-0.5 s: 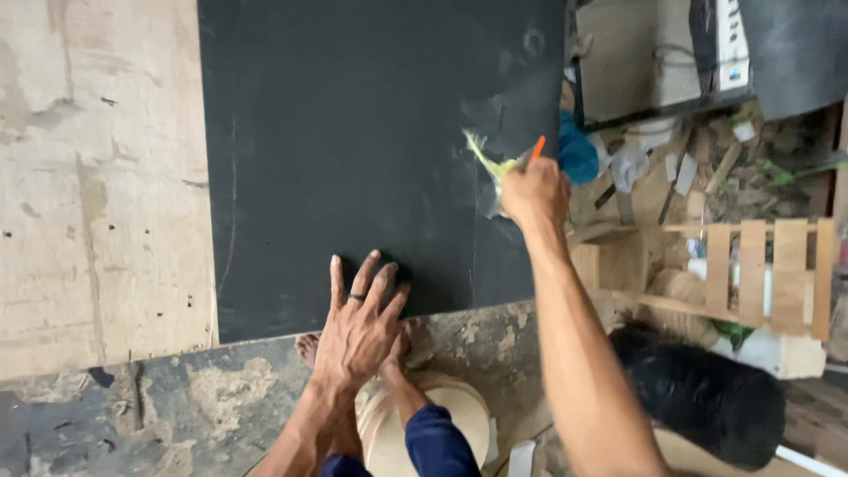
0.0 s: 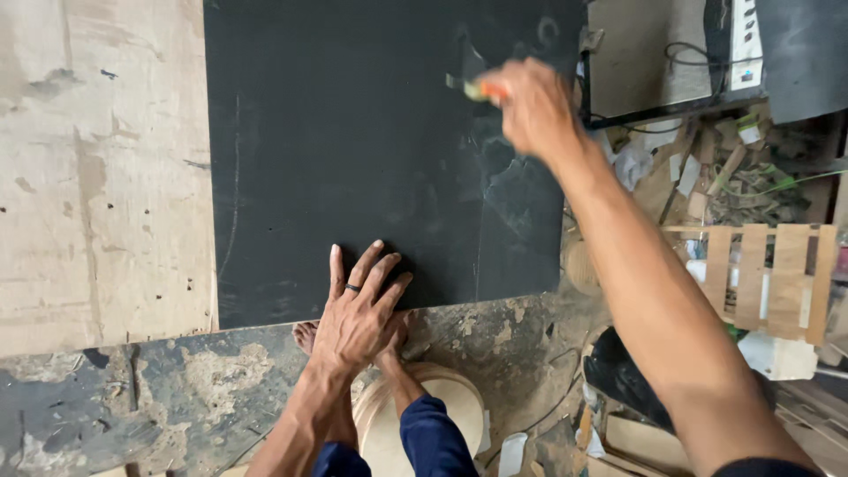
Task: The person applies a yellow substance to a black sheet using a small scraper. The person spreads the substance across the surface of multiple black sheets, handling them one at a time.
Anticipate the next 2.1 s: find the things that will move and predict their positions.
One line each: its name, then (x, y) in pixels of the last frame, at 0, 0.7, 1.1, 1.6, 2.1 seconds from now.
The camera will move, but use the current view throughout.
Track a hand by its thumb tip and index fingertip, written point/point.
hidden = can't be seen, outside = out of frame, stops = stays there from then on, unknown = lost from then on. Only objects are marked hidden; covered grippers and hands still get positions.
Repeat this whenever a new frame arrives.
small scraper with orange handle: (484, 89) (477, 274) (511, 109) outside (439, 226)
left hand: (408, 317)/(410, 282) (399, 329)/(407, 287) (378, 326)/(375, 295) (364, 316)/(372, 289) (372, 319)/(376, 291)
right hand: (505, 104)/(486, 92) (505, 299)/(496, 297) (508, 137)/(506, 152) (452, 11)/outside (467, 242)/(440, 233)

